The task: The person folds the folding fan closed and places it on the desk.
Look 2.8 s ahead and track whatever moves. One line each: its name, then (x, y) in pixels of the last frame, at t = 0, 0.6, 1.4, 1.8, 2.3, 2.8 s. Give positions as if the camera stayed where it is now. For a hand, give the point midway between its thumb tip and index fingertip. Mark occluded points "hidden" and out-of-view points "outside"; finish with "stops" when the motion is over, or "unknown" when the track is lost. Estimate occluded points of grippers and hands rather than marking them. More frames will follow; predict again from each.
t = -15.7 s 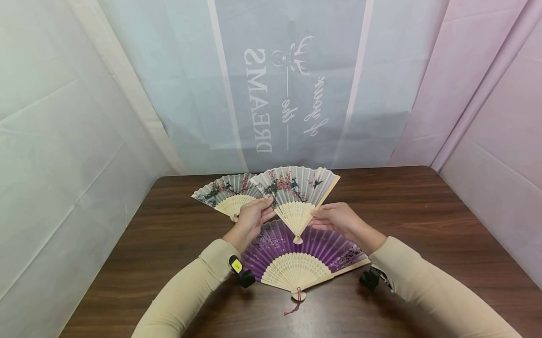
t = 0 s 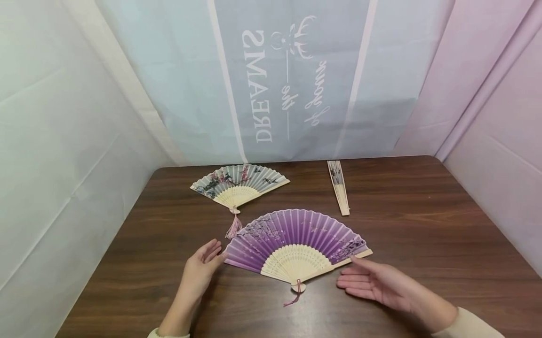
purple folding fan: (296, 245) (296, 245) (299, 243) (302, 238) (301, 235) (298, 223)
left hand: (224, 248) (227, 249) (224, 249) (222, 249) (221, 247) (233, 241)
right hand: (352, 269) (323, 274) (324, 273) (330, 271) (331, 269) (326, 258)

